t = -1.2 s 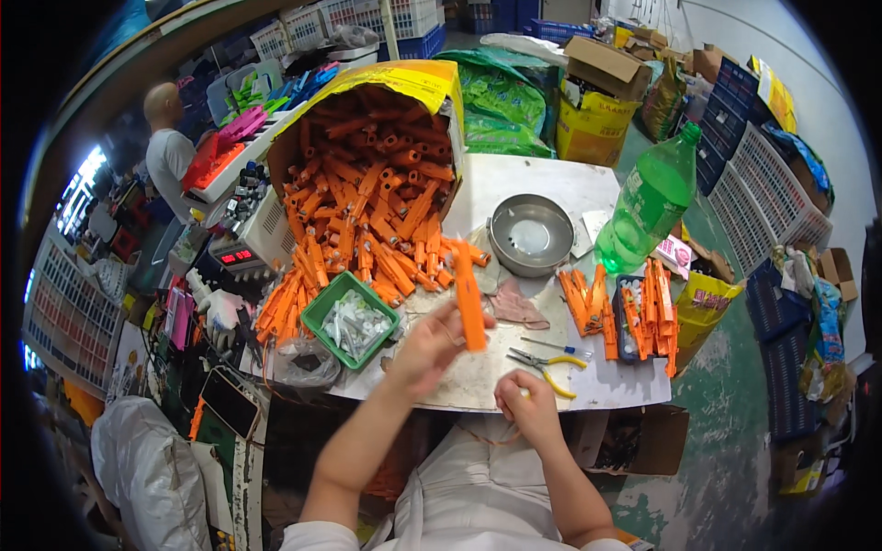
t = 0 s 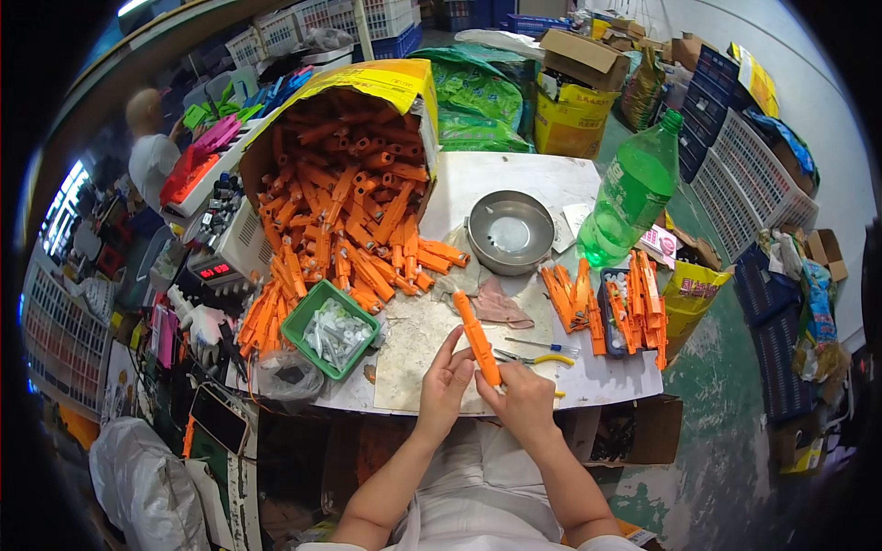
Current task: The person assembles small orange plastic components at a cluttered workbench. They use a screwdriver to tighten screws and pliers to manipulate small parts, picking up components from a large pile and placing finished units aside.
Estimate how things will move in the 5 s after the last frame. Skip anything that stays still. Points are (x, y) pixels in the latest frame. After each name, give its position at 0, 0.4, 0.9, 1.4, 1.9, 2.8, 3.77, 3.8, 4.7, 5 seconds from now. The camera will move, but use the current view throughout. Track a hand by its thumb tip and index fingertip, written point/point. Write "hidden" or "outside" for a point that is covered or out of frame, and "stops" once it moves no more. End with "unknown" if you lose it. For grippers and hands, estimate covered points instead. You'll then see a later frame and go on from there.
orange plastic component: (477, 337) (454, 350) (473, 393) (464, 404) (463, 409) (467, 416) (468, 422) (467, 421) (464, 408) (464, 406)
small blue-handled screwdriver: (535, 343) (535, 343) (535, 343) (535, 343) (535, 343) (515, 394) (524, 411) (525, 412) (514, 437) (504, 444)
left hand: (471, 362)/(460, 329) (463, 364)/(455, 335) (468, 402)/(474, 377) (472, 412)/(476, 386) (467, 419)/(471, 391) (468, 429)/(476, 402) (469, 435)/(478, 410) (469, 433)/(477, 408) (467, 423)/(474, 394) (465, 419)/(472, 388)
right hand: (480, 378)/(496, 378) (487, 401)/(494, 387) (736, 515)/(724, 505) (743, 537)/(757, 499) (567, 344)/(572, 337) (532, 407)/(533, 396) (537, 425)/(533, 415) (536, 426)/(531, 417) (522, 448)/(517, 436) (516, 454)/(512, 445)

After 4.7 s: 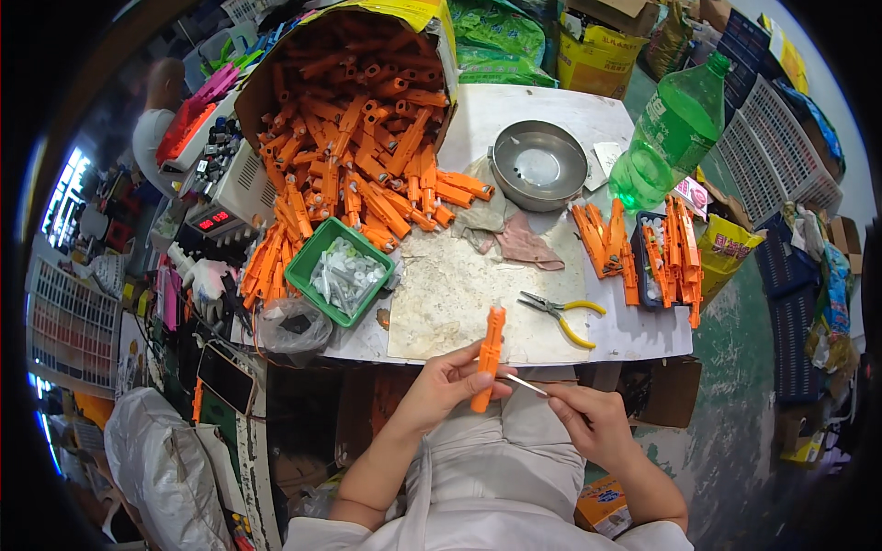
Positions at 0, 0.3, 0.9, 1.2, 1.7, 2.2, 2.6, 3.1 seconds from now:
orange plastic component: (488, 358) (488, 356) (486, 359) (482, 359) (490, 361) (449, 332) (455, 337) (465, 338)
small blue-handled screwdriver: (542, 393) (530, 400) (528, 400) (567, 365) (567, 317) (505, 344) (513, 346) (527, 350)
left hand: (492, 375)/(499, 342) (488, 371)/(496, 336) (489, 373)/(494, 343) (486, 367)/(496, 345) (491, 386)/(484, 337) (451, 355)/(450, 308) (453, 354)/(456, 317) (438, 353)/(464, 316)
right hand: (550, 406)/(545, 391) (543, 412)/(539, 401) (549, 418)/(536, 404) (556, 380)/(554, 367) (543, 321)/(531, 334) (528, 363)/(521, 340) (543, 370)/(531, 346) (544, 372)/(534, 348)

